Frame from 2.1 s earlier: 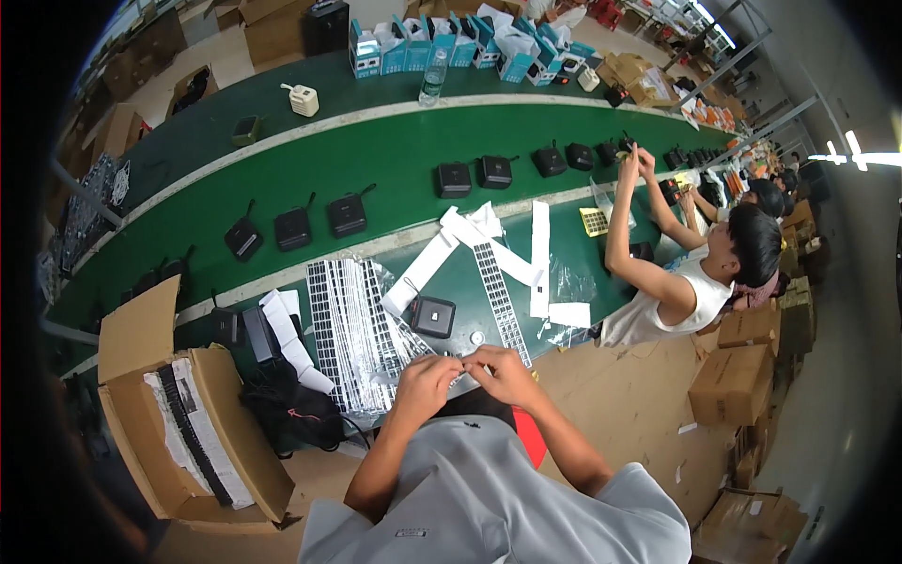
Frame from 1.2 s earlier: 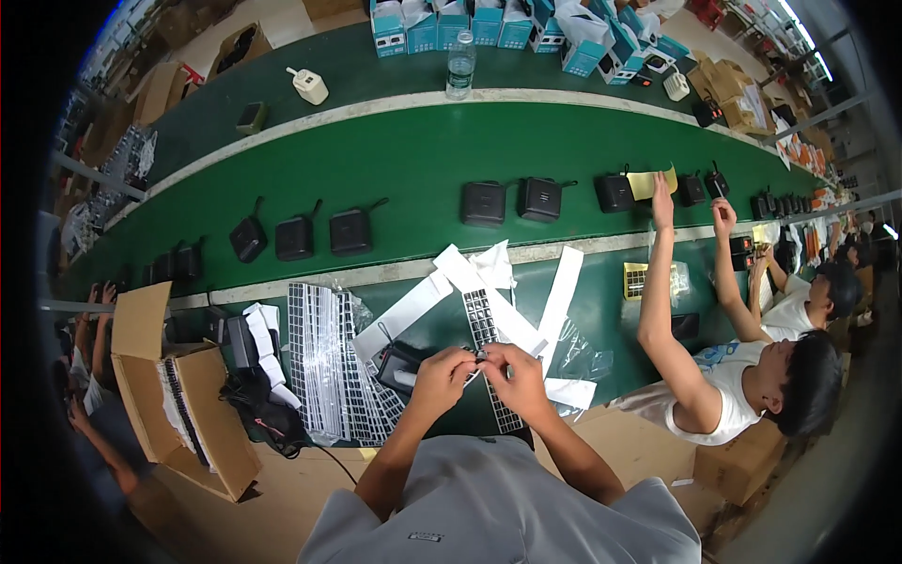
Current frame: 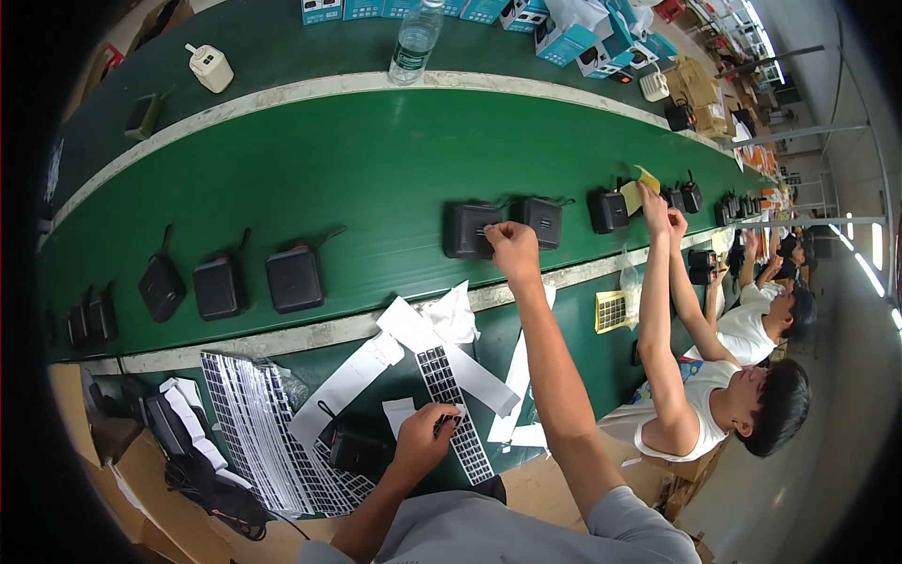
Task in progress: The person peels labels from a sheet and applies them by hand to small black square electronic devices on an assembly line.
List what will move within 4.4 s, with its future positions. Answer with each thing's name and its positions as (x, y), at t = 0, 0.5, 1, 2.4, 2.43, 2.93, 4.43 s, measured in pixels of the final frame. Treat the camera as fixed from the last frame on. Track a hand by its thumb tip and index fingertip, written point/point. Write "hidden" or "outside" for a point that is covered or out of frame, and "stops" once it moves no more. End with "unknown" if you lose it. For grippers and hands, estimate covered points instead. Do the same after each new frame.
small white sheet of black labels: (448, 419) (433, 414) (414, 424) (376, 419) (375, 419) (374, 420) (394, 449)
small black label: (482, 230) (468, 269) stops
small black label: hidden hidden hidden (406, 280) (407, 271) (415, 249) (529, 238)
left hand: (452, 423)/(455, 413) (439, 418)/(426, 392) (423, 425)/(403, 395) (379, 426)/(374, 415) (378, 426)/(373, 415) (375, 425)/(370, 414) (400, 455)/(387, 442)
right hand: (486, 226)/(489, 237) (491, 256)/(507, 259) (431, 416)/(427, 409) (409, 283)/(411, 294) (407, 272)/(409, 282) (416, 244)/(422, 255) (393, 428)/(391, 421)

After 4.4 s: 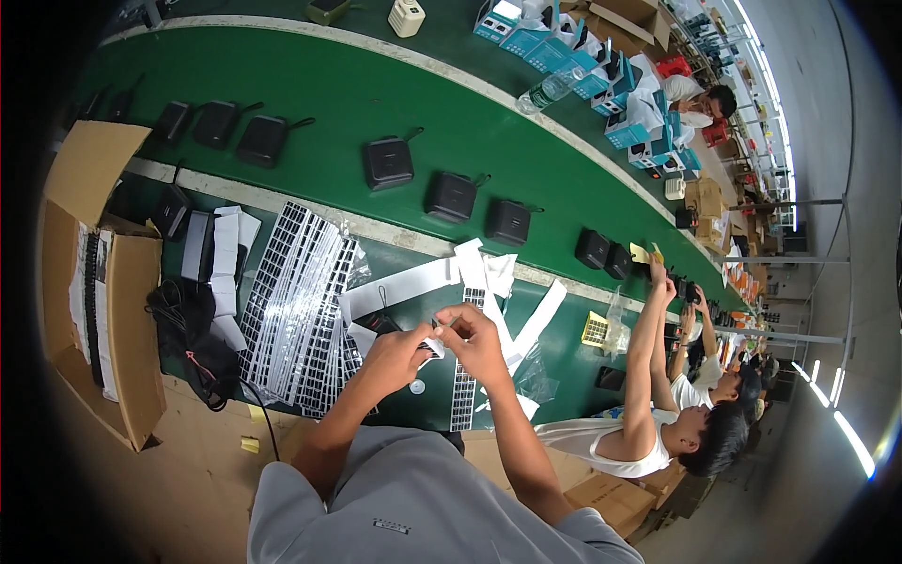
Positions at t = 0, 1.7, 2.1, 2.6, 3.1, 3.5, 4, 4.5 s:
small white sheet of black labels: (430, 345) (406, 334) (415, 334) (418, 341) (430, 341) (440, 357) stops
small black label: (438, 326) (494, 216) (516, 222) stops
left hand: (429, 355)/(428, 336) (410, 343)/(405, 318) (418, 341)/(408, 309) (424, 337)/(418, 312) (430, 357)/(421, 325) (439, 369)/(434, 331) (439, 361)/(433, 354) (445, 360)/(435, 360)
right hand: (440, 326)/(441, 319) (500, 213)/(505, 223) (444, 299)/(444, 292) (436, 335)/(438, 319) (444, 345)/(447, 340) (447, 357)/(438, 356) (455, 355)/(451, 352) (450, 355)/(453, 356)

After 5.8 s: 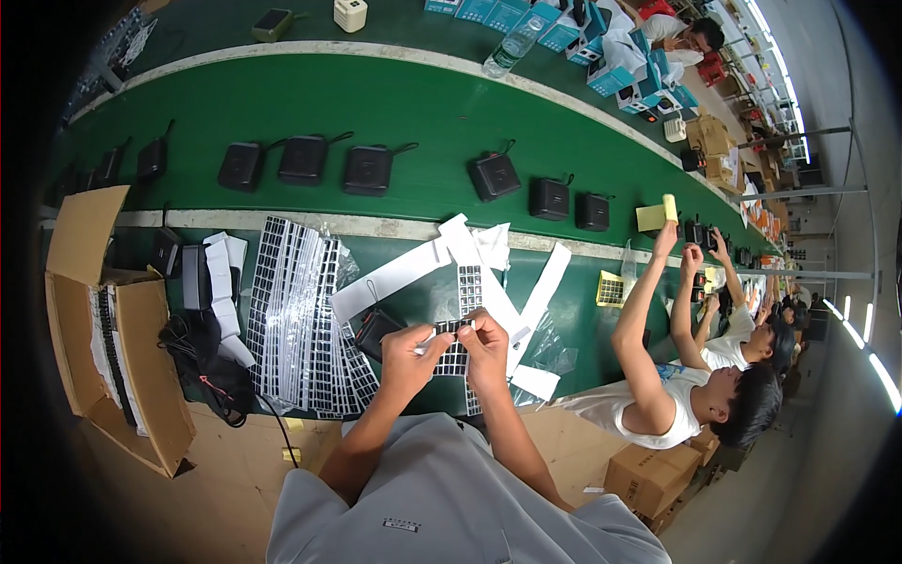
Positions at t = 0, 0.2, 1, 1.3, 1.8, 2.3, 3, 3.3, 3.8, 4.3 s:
small white sheet of black labels: (450, 344) (451, 334) (418, 320) (408, 322) (417, 321) (421, 318) (430, 325) (419, 325) (402, 323) (415, 321)
small black label: hidden hidden (552, 204) (566, 156) (566, 153) (573, 164) stops
small black label: hidden hidden hidden hidden hidden hidden (480, 260) (479, 185) (472, 156) (478, 141)
left hand: (449, 338)/(428, 346) (442, 335)/(442, 327) (418, 317)/(403, 320) (410, 318)/(392, 323) (419, 317)/(403, 319) (424, 314)/(408, 318) (437, 328)/(425, 322) (423, 322)/(407, 323) (406, 320)/(391, 321) (417, 318)/(402, 320)
right hand: (458, 327)/(466, 337) (459, 328)/(473, 318) (522, 235)/(523, 244) (532, 186)/(535, 190) (533, 189)/(537, 192) (540, 200)/(550, 193) (452, 315)/(452, 309) (464, 221)/(463, 229) (470, 183)/(473, 193) (467, 217)/(473, 221)

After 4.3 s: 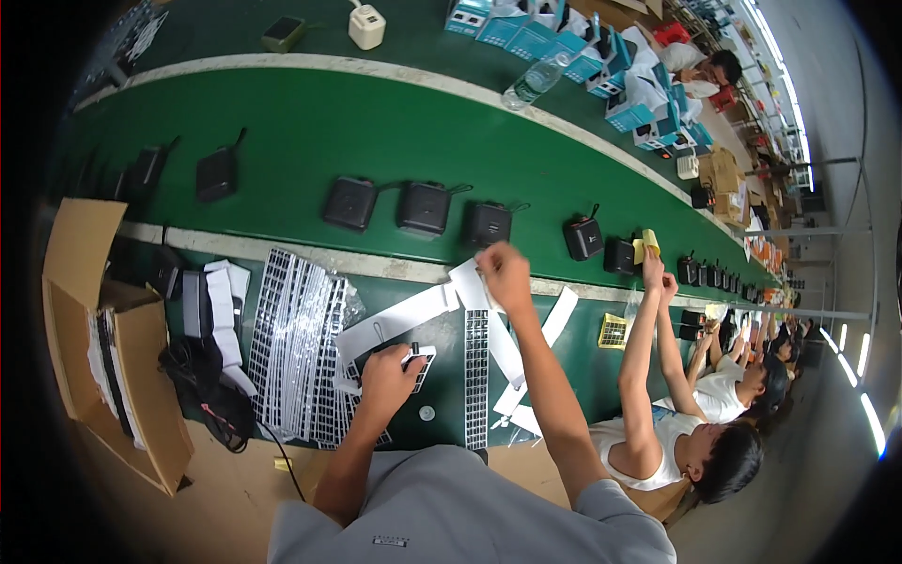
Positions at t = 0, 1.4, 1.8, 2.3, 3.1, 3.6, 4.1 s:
small white sheet of black labels: (419, 364) (401, 370) (404, 372) (410, 366) (442, 392) (437, 408) (448, 403)
small black label: hidden (466, 215) (476, 218) (505, 221) stops
left hand: (422, 361)/(406, 362) (405, 364)/(391, 365) (407, 366)/(393, 367) (412, 358)/(393, 362) (411, 364)/(423, 356) (422, 384)/(439, 373) (453, 409)/(440, 393)
right hand: (474, 259)/(481, 263) (468, 215)/(470, 224) (476, 214)/(481, 224) (477, 259)/(485, 259) (460, 375)/(453, 371) (440, 401)/(433, 391) (457, 393)/(450, 391)

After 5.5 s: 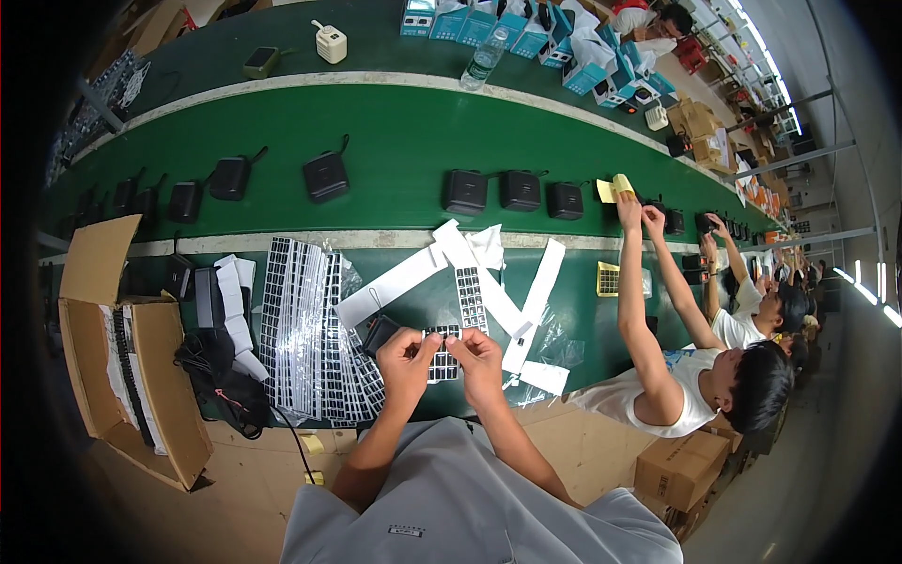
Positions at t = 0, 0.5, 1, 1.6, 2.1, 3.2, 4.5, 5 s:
small white sheet of black labels: (443, 352) (441, 333) (443, 338) (451, 328) (465, 330) (431, 335) (446, 335) (448, 337)
small black label: hidden hidden hidden hidden (480, 298) (535, 197) (604, 203) (604, 203)
left hand: (435, 337)/(426, 346) (434, 345)/(439, 341) (451, 343)/(435, 322) (456, 337)/(449, 314) (463, 331)/(465, 325) (433, 329)/(433, 324) (446, 333)/(439, 309) (446, 337)/(441, 316)
right hand: (447, 339)/(449, 340) (460, 342)/(470, 328) (465, 338)/(471, 324) (467, 336)/(465, 329) (480, 319)/(478, 311) (533, 202)/(534, 210) (461, 327)/(457, 317) (460, 325)/(457, 323)

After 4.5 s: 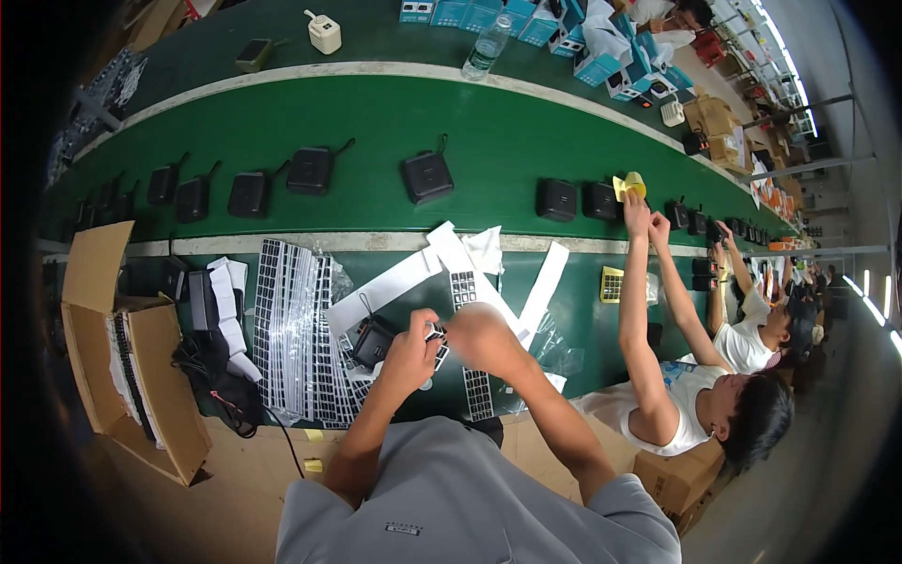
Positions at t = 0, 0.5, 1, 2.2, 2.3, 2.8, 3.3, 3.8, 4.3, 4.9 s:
small white sheet of black labels: (437, 345) (440, 346) (443, 332) (437, 324) (439, 326) (437, 326) (443, 346) (448, 349) (425, 331) (431, 335)
small black label: hidden hidden hidden hidden hidden hidden hidden (454, 335) (515, 232) (534, 192)
left hand: (437, 342)/(430, 318) (438, 346)/(432, 325) (431, 337)/(432, 319) (431, 330)/(431, 325) (435, 332)/(436, 329) (431, 333)/(432, 330) (436, 331)/(440, 323) (444, 334)/(442, 333) (420, 335)/(417, 316) (424, 332)/(429, 316)
right hand: (452, 338)/(449, 327) (453, 335)/(449, 332) (443, 332)/(444, 315) (443, 327)/(451, 320) (447, 326)/(454, 320) (446, 326)/(455, 321) (451, 335)/(460, 333) (463, 340)/(465, 333) (518, 229)/(518, 239) (538, 191)/(541, 194)

